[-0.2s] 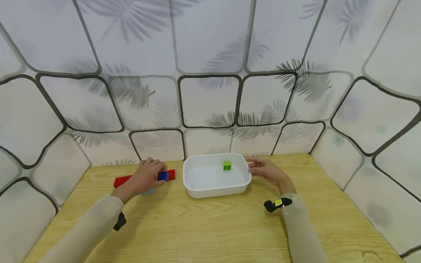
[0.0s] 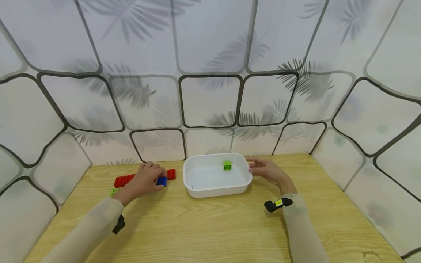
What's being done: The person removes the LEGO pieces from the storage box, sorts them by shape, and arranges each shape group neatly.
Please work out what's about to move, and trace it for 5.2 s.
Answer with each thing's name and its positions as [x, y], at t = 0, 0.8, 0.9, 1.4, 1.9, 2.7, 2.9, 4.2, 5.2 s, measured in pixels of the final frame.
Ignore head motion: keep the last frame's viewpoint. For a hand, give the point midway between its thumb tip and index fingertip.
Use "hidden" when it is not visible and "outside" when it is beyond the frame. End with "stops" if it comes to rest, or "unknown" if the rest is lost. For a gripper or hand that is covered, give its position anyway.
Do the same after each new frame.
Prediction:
left hand: [164, 182] [163, 187] [163, 187] [164, 188] [166, 183] [215, 159] [224, 159] [228, 162] [228, 167]

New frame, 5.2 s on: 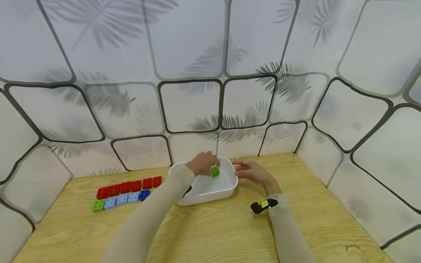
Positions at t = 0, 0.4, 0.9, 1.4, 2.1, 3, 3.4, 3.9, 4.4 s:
lime green square LEGO brick: [214, 172] [214, 172] [211, 167] [175, 159] [153, 183] [156, 191] stops
left hand: [215, 171] [214, 172] [210, 168] [175, 161] [154, 185] [158, 193] stops

